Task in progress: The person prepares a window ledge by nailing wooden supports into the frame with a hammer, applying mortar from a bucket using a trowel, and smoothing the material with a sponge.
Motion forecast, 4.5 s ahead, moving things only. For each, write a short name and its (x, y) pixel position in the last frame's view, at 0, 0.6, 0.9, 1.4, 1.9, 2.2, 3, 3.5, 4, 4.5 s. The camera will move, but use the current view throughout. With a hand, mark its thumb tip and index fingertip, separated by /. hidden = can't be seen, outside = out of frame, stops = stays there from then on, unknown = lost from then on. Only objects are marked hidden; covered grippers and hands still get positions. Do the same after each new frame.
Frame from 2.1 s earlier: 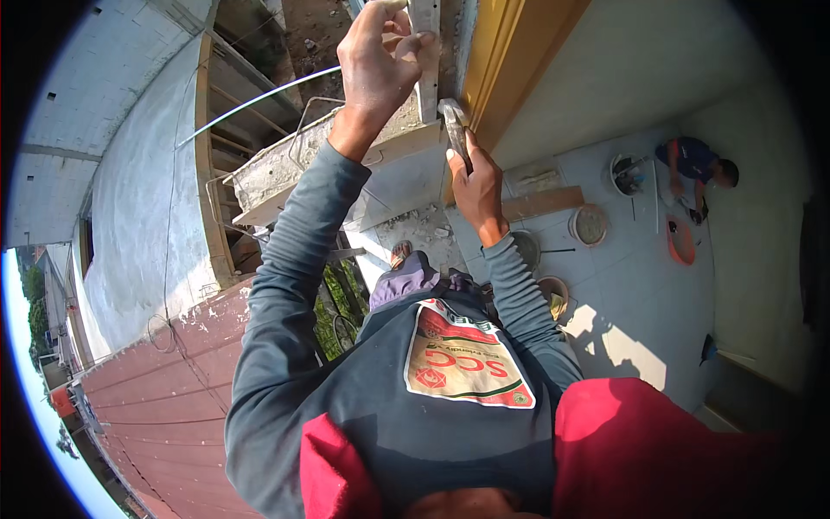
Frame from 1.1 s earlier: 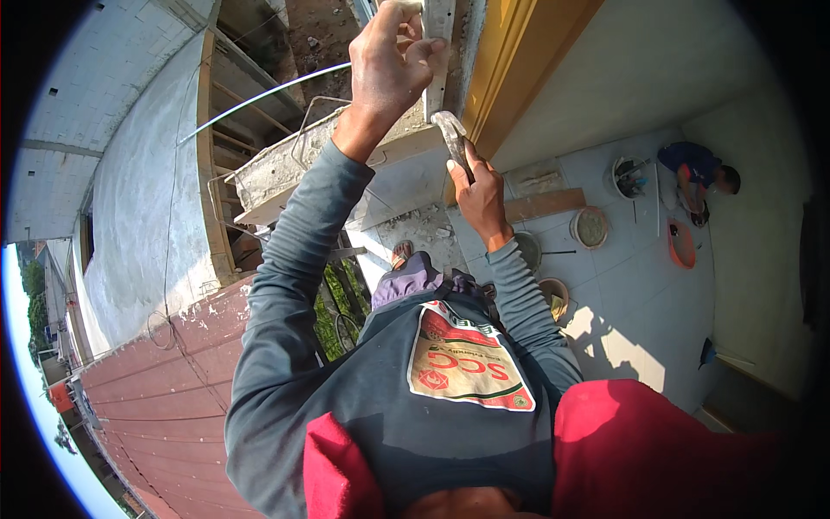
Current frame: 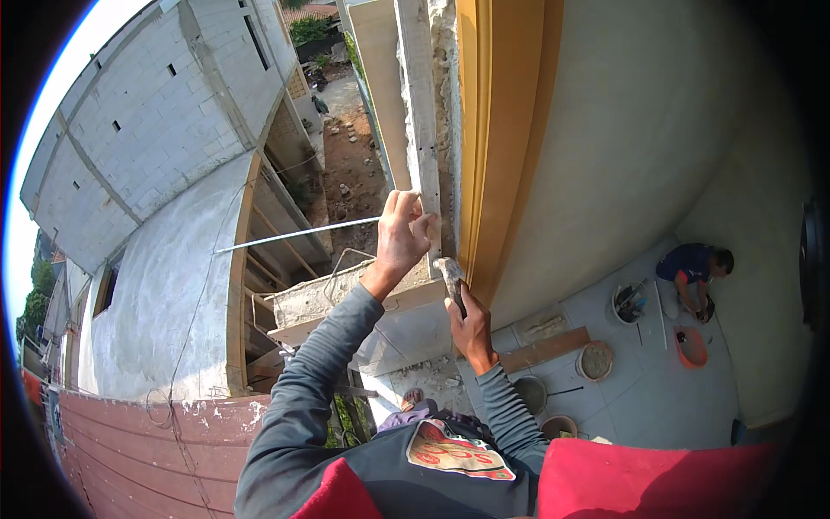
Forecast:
claw hammer: (454, 287) (451, 285) (450, 285) (454, 285) (471, 317) (495, 400) (508, 443) (502, 441) (522, 450) (545, 468)
left hand: (425, 216)/(420, 201) (428, 216)/(417, 201) (420, 179)/(355, 134) (438, 191)/(417, 168) (432, 195)/(413, 172) (422, 197)/(400, 173) (421, 178)/(391, 161) (377, 223)/(370, 215) (436, 274)/(430, 268) (464, 279)/(459, 273)
right hand: (451, 301)/(462, 281) (451, 301)/(460, 280) (450, 301)/(459, 280) (456, 302)/(464, 280) (465, 332)/(474, 316) (490, 408)/(499, 398) (503, 453)/(507, 454) (486, 448)/(485, 451) (512, 453)/(510, 459) (534, 465)/(532, 471)

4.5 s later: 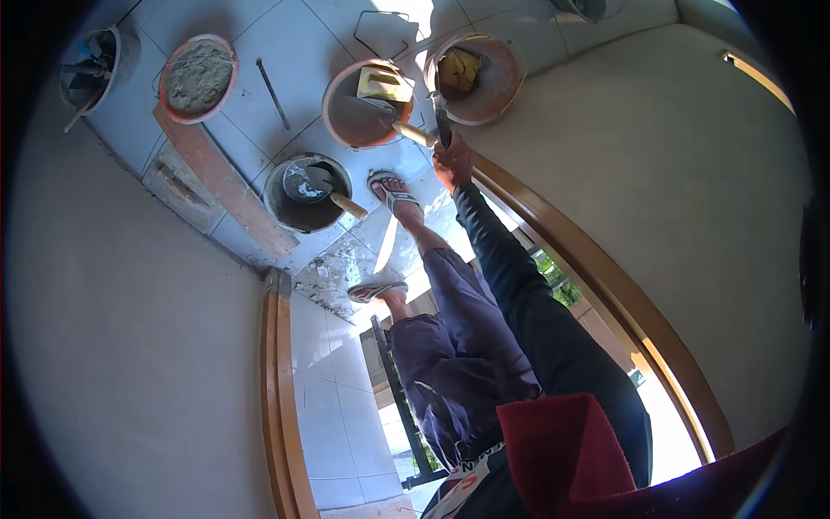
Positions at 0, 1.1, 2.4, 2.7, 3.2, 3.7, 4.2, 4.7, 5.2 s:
claw hammer: (442, 123) (454, 97) hidden hidden hidden (456, 104) stops
left hand: (257, 460)/(256, 462) (307, 467)/(307, 467) outside outside outside (391, 427)/(372, 417) (378, 402)/(361, 390) (344, 396)/(327, 382) (319, 395)/(295, 373)
right hand: (433, 143)/(444, 138) (455, 126)/(466, 118) (447, 155)/(450, 141) (447, 161)/(450, 150) (460, 185)/(460, 175) (505, 275)/(500, 268) (510, 273)/(505, 261) (477, 236)/(477, 222) (464, 162)/(466, 167)

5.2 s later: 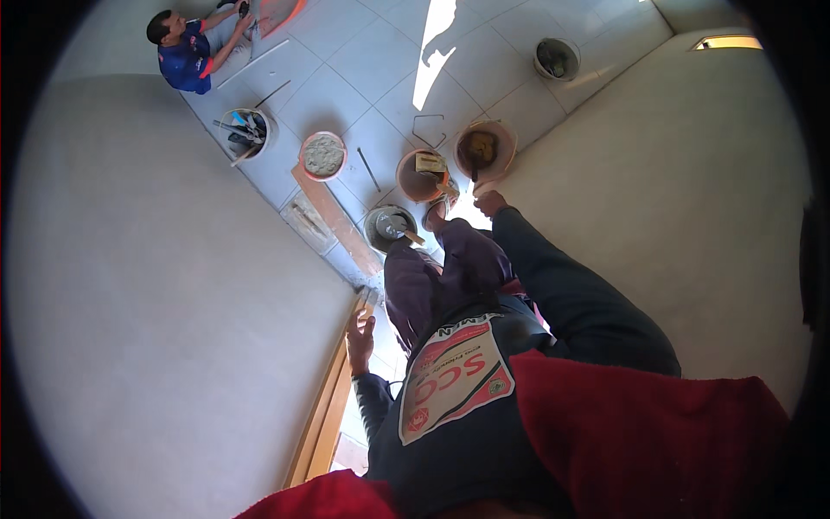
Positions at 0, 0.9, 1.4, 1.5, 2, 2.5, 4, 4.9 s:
small gray bucket of hardware: (556, 58) (556, 58) (556, 58) (556, 58) (556, 58) (498, 80) (473, 105) (473, 105)
small green box: hidden hidden (548, 69) (548, 69) (548, 69) (502, 89) hidden hidden
left hand: (373, 317)/(363, 308) (401, 139)/(401, 131) (443, 109)/(441, 109) (444, 115)/(442, 116) (440, 117)/(437, 115) (438, 114)/(435, 112) (452, 117)/(449, 115) (454, 111)/(452, 110)
right hand: (475, 201)/(479, 204) (514, 180)/(511, 183) (517, 156)/(520, 161) (517, 140)/(522, 145) (535, 74)/(532, 83) (477, 108)/(475, 110) (477, 96)/(483, 96) (477, 102)/(478, 105)

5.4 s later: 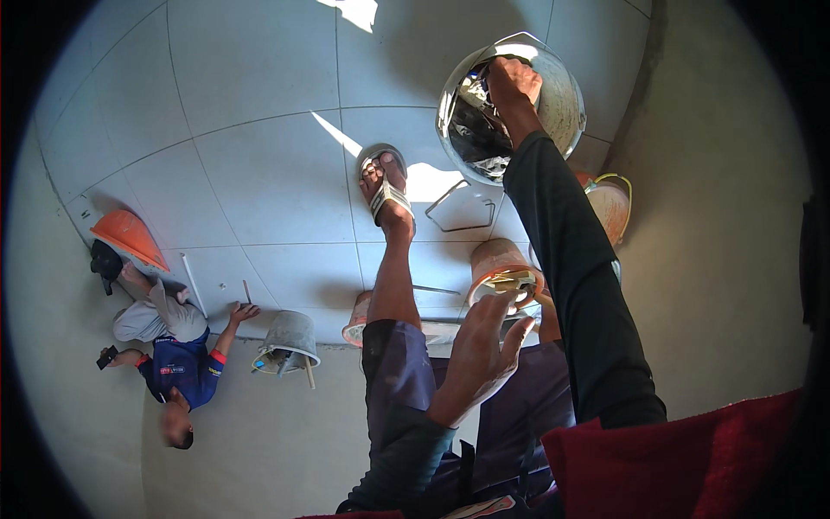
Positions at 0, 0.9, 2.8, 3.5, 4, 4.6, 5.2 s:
metal nails: hidden hidden hidden hidden hidden (533, 102) (562, 130)
left hand: (531, 320)/(516, 290) (527, 317)/(515, 287) (535, 312)/(523, 286) (531, 313)/(518, 288) (536, 313)/(524, 286) (536, 312)/(524, 286) (526, 297)/(511, 272)
right hand: (494, 68)/(497, 73) (510, 90)/(514, 93) (532, 99)/(529, 85) (498, 91)/(499, 83) (509, 95)/(499, 71) (525, 107)/(525, 88) (578, 119)/(558, 122)

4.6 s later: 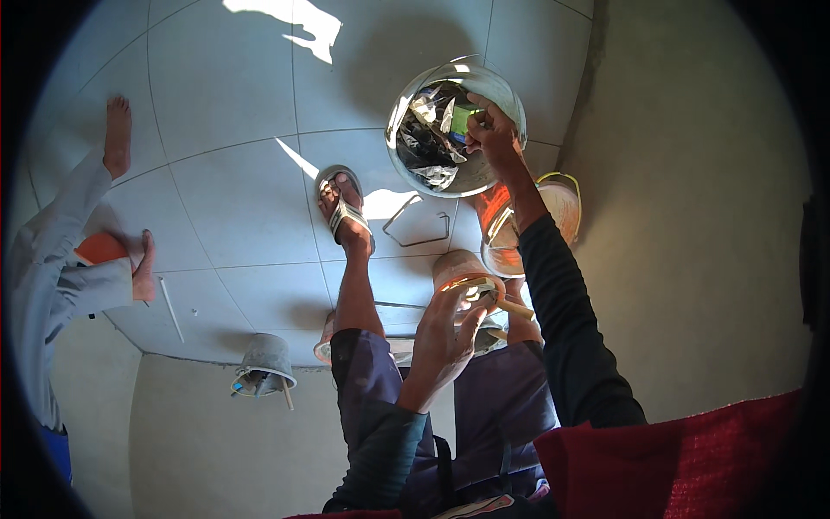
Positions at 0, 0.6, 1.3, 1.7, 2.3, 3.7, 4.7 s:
metal nails: (475, 114) (494, 135) hidden hidden hidden outside (582, 449)
left hand: (483, 309)/(470, 286) (474, 297)/(458, 274) outside outside outside/(703, 513) outside (583, 450)/(580, 447)
right hand: (466, 119)/(466, 102) (508, 122)/(491, 128) (612, 488)/(622, 447) (613, 469)/(614, 453) unknown

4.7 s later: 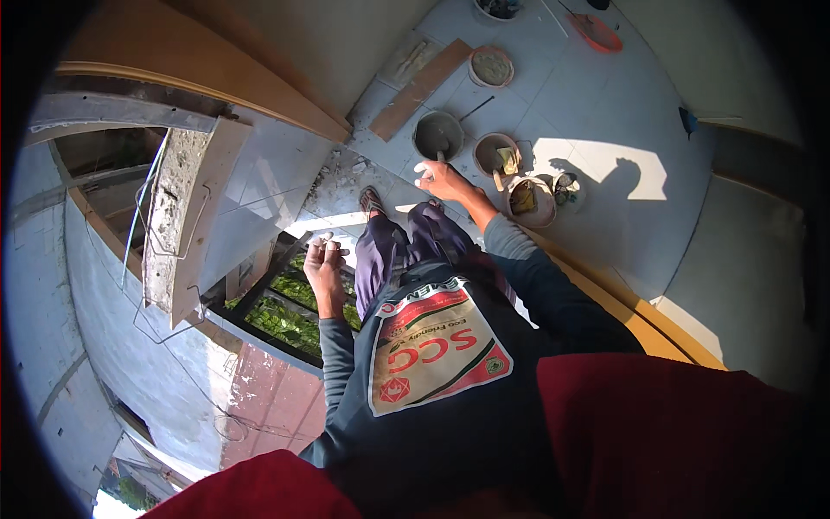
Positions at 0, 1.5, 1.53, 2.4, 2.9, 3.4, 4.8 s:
claw hammer: hidden (523, 204) (529, 205) (436, 156) (322, 147) (260, 182) (162, 133)
metal nails: (324, 241) hidden hidden (302, 179) (135, 169) hidden (69, 162)
left hand: (332, 242)/(331, 236) (295, 257)/(291, 260) (298, 256)/(293, 260) (306, 188)/(308, 181) (130, 183)/(141, 166) unknown
right hand: (418, 183)/(418, 169) (524, 225)/(523, 224) (529, 229)/(528, 228) (427, 160)/(428, 161) (350, 159)/(365, 161) (295, 187)/(309, 178) (210, 122)/(249, 129)

